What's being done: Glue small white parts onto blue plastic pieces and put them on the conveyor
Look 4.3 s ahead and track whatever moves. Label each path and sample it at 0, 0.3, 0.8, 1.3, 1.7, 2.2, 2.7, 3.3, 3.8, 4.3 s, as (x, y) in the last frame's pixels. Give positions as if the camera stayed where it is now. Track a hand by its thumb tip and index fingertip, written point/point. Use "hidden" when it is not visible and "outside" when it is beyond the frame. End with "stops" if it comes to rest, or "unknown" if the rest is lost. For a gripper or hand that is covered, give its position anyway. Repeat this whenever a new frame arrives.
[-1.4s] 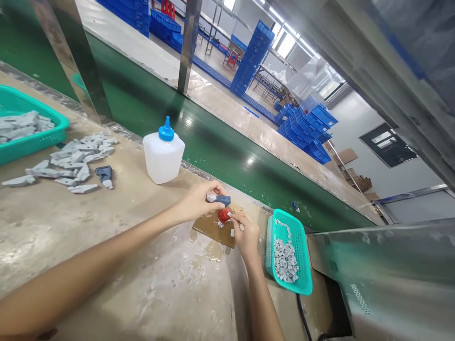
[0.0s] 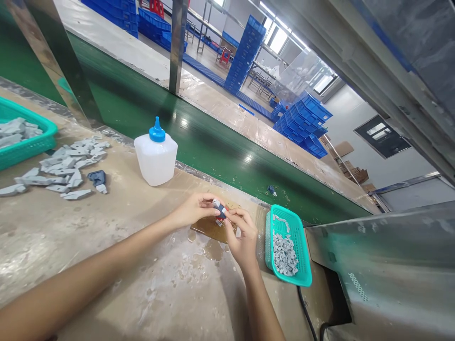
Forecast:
blue plastic piece with gray tip: (220, 208) (221, 208) (219, 174) (220, 167) stops
blue plastic piece with gray tip: (272, 191) (272, 191) (272, 191) (272, 191) (265, 183) (246, 233) (234, 231) (225, 215) (214, 202) (216, 205)
small white part: hidden hidden hidden hidden hidden (246, 241) (240, 232) (235, 224) (228, 212) (226, 212)
left hand: (223, 213)/(225, 208) (227, 212)/(223, 203) (217, 177)/(217, 164) (239, 178)/(255, 173) (243, 181)/(244, 181) (237, 235)/(235, 230) (238, 236)/(239, 235) (236, 220)/(237, 219) (221, 199)/(217, 202) (220, 208)/(220, 200)
right hand: (229, 220)/(222, 213) (225, 223)/(221, 213) (291, 235)/(288, 222) (280, 240)/(273, 233) (286, 236)/(281, 229) (243, 242)/(241, 241) (239, 238)/(235, 236) (240, 229)/(235, 230) (234, 216)/(226, 217) (232, 216)/(224, 216)

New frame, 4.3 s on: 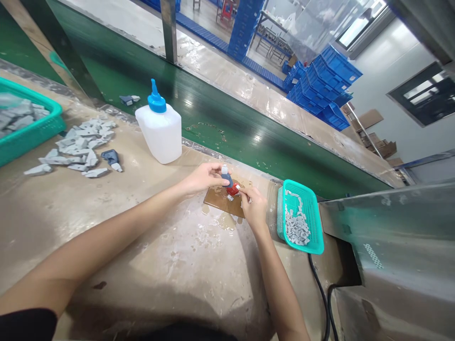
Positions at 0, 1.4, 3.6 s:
blue plastic piece with gray tip: (226, 176) (236, 186) (242, 160)
small white part: (237, 187) (238, 190) (247, 168)
left hand: (231, 182)/(230, 175) (241, 191)/(240, 185) (252, 154)/(246, 150)
right hand: (244, 190)/(235, 191) (241, 202)/(234, 192) unknown

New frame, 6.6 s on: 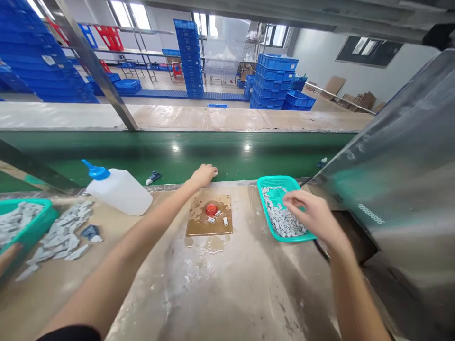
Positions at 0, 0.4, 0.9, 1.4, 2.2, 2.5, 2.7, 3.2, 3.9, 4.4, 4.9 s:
blue plastic piece with gray tip: (197, 192) (169, 207) (147, 231) (139, 231) (161, 216) (160, 217) (160, 219) (161, 222) (179, 219) (120, 200) (65, 183)
blue plastic piece with gray tip: (322, 162) (322, 162) (322, 162) (322, 162) (322, 162) (322, 162) (322, 162) (322, 162) (322, 162) (322, 162) (230, 165)
small white part: hidden hidden hidden (197, 229) (211, 210) (209, 210) (206, 210) (199, 218) (193, 221) hidden hidden
left hand: (221, 175)/(220, 176) (179, 199)/(183, 196) (200, 225)/(200, 223) (200, 225)/(194, 222) (189, 213)/(189, 205) (191, 216)/(190, 208) (193, 217)/(195, 210) (193, 219)/(197, 212) (193, 216)/(195, 210) (195, 172)/(195, 166) (239, 163)/(238, 164)

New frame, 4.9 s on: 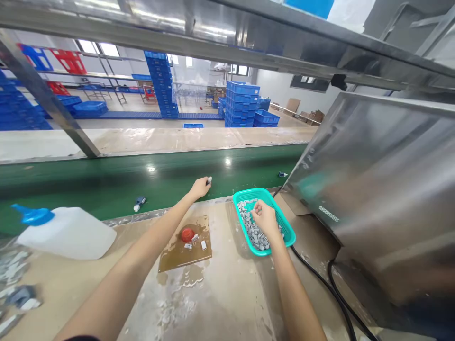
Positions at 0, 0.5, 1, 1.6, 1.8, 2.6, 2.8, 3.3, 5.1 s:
blue plastic piece with gray tip: (208, 181) (135, 241) (81, 247) (63, 249) (53, 254) (57, 264) (62, 259) (131, 215) hidden
small white part: hidden hidden (184, 229) (187, 232) (187, 233) (175, 231) (173, 229) hidden hidden
left hand: (215, 180)/(215, 180) (190, 235)/(181, 239) (171, 230)/(168, 227) (165, 223)/(167, 217) (163, 224)/(162, 218) (170, 233)/(174, 225) (169, 232)/(174, 225) (155, 217)/(151, 198) unknown
right hand: (254, 211)/(254, 210) (189, 235)/(189, 244) (190, 232)/(185, 238) (192, 234)/(188, 239) (191, 234)/(187, 240) (181, 234)/(176, 234) (181, 237)/(173, 235) (254, 219)/(245, 212) (186, 237)/(181, 238)

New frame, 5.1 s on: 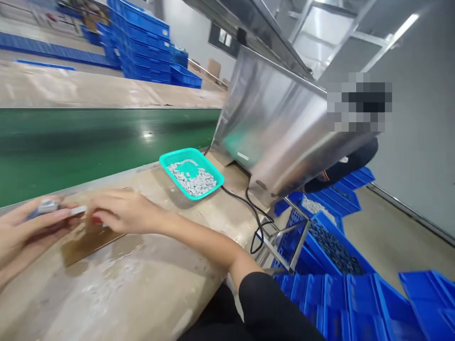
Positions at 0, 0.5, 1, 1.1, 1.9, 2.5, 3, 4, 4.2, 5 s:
blue plastic piece with gray tip: hidden hidden (50, 210) (29, 209) outside outside outside outside outside (56, 189)
small white part: (79, 209) (101, 204) (118, 199) (130, 193) (106, 212) (80, 209) (67, 207) (39, 203) (37, 203) hidden

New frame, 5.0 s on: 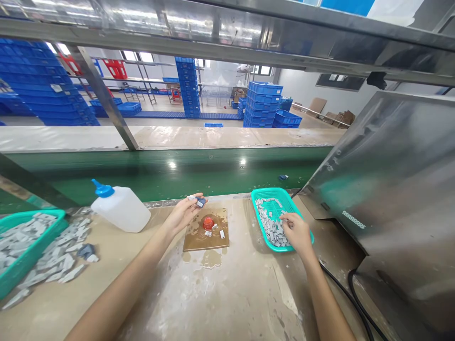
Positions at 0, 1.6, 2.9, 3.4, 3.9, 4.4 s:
blue plastic piece with gray tip: (198, 201) (58, 247) stops
blue plastic piece with gray tip: (283, 177) (203, 234) (147, 256) (152, 239) (154, 242) (161, 242)
small white part: (283, 217) hidden hidden (209, 221) (208, 221) (205, 224)
left hand: (198, 199)/(202, 195) (232, 207)/(225, 209) (202, 230)/(201, 228) (192, 223)/(194, 209) (193, 216)/(190, 209) (193, 220)/(193, 211)
right hand: (286, 221)/(278, 220) (260, 214)/(259, 210) (205, 227)/(200, 233) (214, 222)/(210, 224) (214, 223)/(211, 228) (210, 224)/(207, 228)

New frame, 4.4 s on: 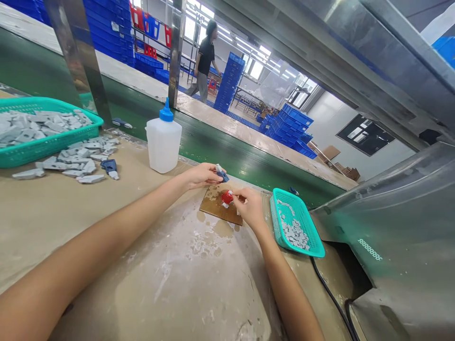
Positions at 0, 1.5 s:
blue plastic piece with gray tip: (222, 174) (230, 181)
left hand: (227, 182)/(227, 175) (238, 182)/(236, 177)
right hand: (235, 195)/(230, 198) (243, 192)/(235, 183)

